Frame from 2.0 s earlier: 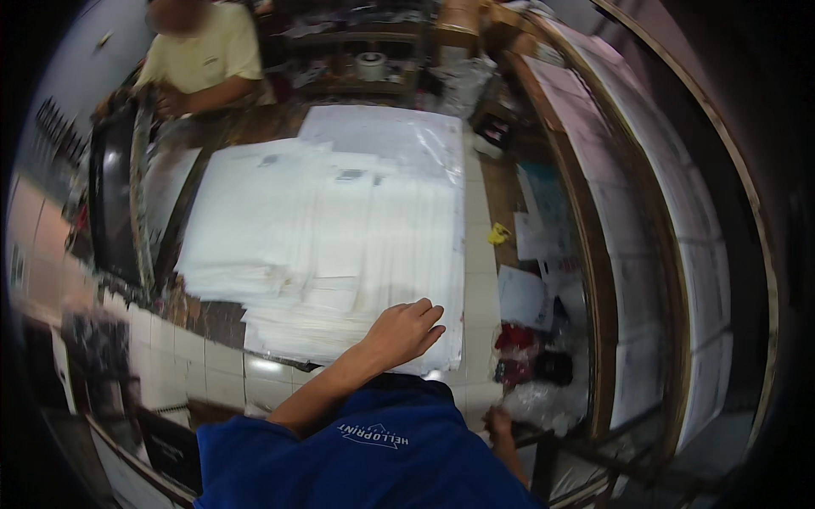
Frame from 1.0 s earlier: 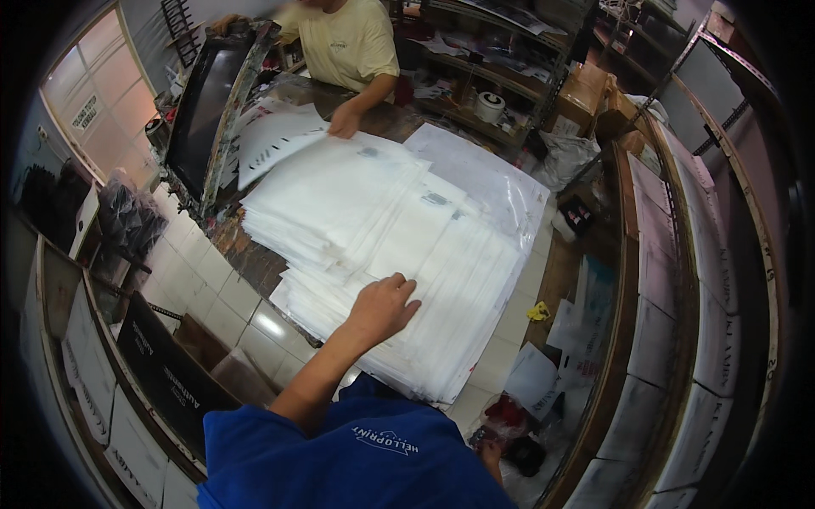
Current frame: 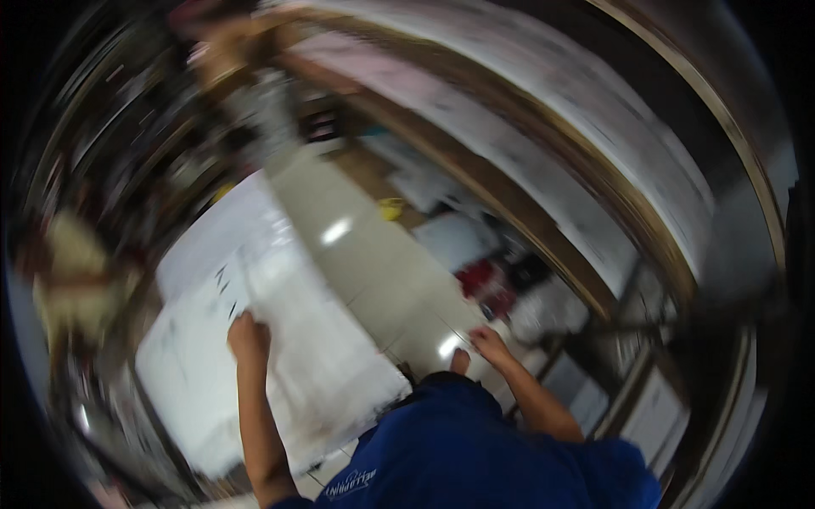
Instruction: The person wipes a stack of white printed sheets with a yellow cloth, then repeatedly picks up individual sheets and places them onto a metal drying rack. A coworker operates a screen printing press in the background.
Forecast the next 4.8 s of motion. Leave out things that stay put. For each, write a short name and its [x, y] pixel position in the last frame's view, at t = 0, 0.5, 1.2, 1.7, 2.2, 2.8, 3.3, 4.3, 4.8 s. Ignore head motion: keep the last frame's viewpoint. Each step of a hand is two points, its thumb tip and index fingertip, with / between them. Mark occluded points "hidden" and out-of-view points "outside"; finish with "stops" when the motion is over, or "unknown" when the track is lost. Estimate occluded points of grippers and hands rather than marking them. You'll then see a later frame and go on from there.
white KLAMBY printed sheet: [204, 324] [504, 287] [610, 423] [610, 457] [610, 456] [665, 410] stops
left hand: [256, 320]/[254, 320] [440, 328]/[448, 316] [467, 340]/[470, 332] [475, 358]/[476, 351] [473, 360]/[473, 352] [478, 353]/[471, 342] [369, 319]/[353, 311] [331, 348]/[307, 340] [332, 331]/[314, 336]
right hand: [470, 337]/[467, 336] [457, 312]/[453, 303] [652, 463]/[653, 461] [656, 478]/[656, 476] [660, 476]/[660, 475] [597, 337]/[596, 330] [503, 338]/[504, 337] [455, 310]/[455, 306] [447, 271]/[443, 271]

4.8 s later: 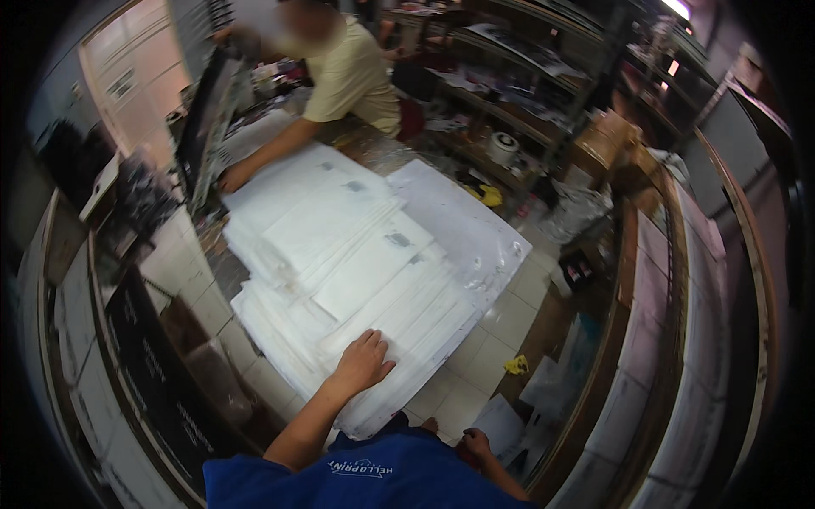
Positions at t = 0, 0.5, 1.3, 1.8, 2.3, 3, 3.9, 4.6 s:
white KLAMBY printed sheet: [255, 137] [255, 137] [355, 193] [464, 237] [621, 467] outside outside hidden
left hand: [392, 364]/[382, 347] [391, 347]/[382, 334] [401, 233]/[398, 231] [447, 279]/[446, 278] [512, 447]/[524, 442] [477, 450]/[482, 446] [482, 465]/[486, 458] [486, 401]/[484, 390]
right hand: [465, 436]/[465, 432] [486, 422]/[484, 418] [494, 446]/[492, 443] [498, 381]/[503, 366] [546, 469]/[548, 462] unknown

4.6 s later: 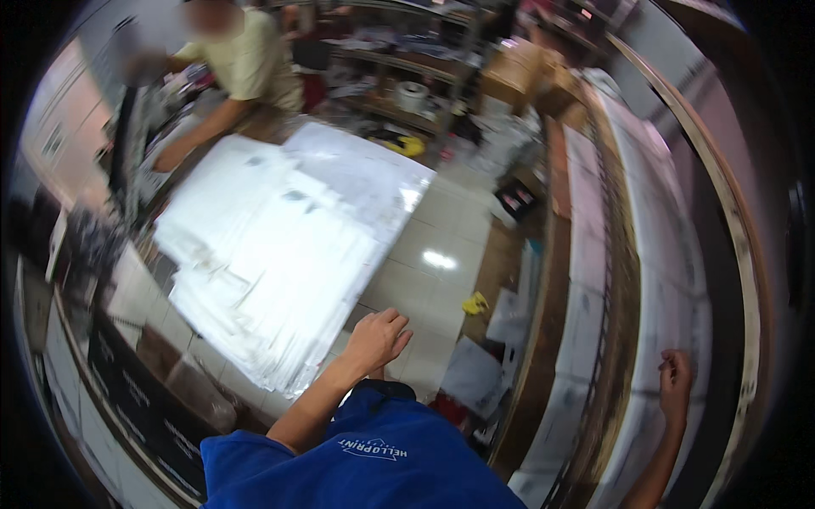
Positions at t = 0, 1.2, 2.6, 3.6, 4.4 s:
white KLAMBY printed sheet: hidden [241, 168] [635, 359] [564, 475] [646, 432]
left hand: [406, 335]/[401, 324] [314, 220]/[308, 206] [474, 287]/[481, 280] [472, 323]/[476, 316] [449, 303]/[445, 294]
right hand: [667, 366]/[665, 360] [467, 331]/[464, 328] [660, 418]/[660, 408] outside [702, 364]/[701, 367]

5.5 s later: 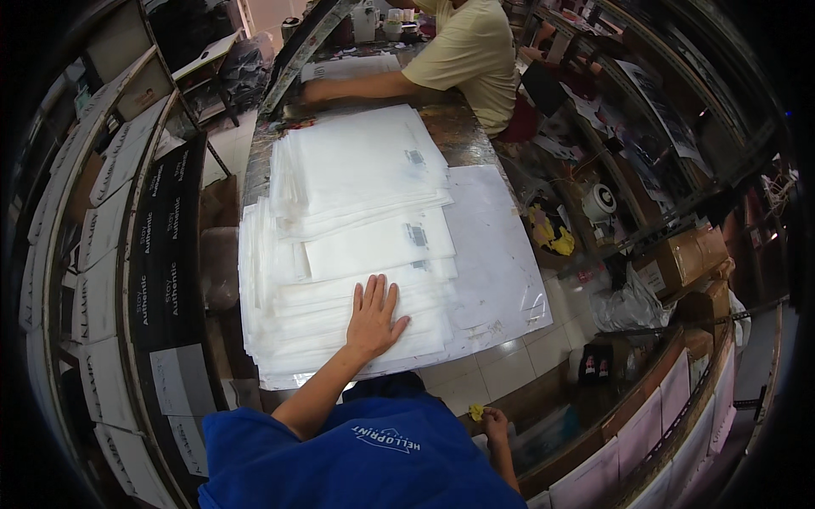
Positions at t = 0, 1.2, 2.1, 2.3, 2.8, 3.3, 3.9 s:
white KLAMBY printed sheet: [350, 69] [391, 171] [624, 487] outside outside outside outside
left hand: [406, 318]/[392, 286] [421, 228]/[420, 226] [573, 400]/[584, 393] [562, 399]/[571, 393] [547, 414]/[556, 408] [543, 417]/[552, 412] [524, 397]/[532, 383]
right hand: [489, 411]/[486, 410] [496, 420]/[495, 417] outside outside unknown

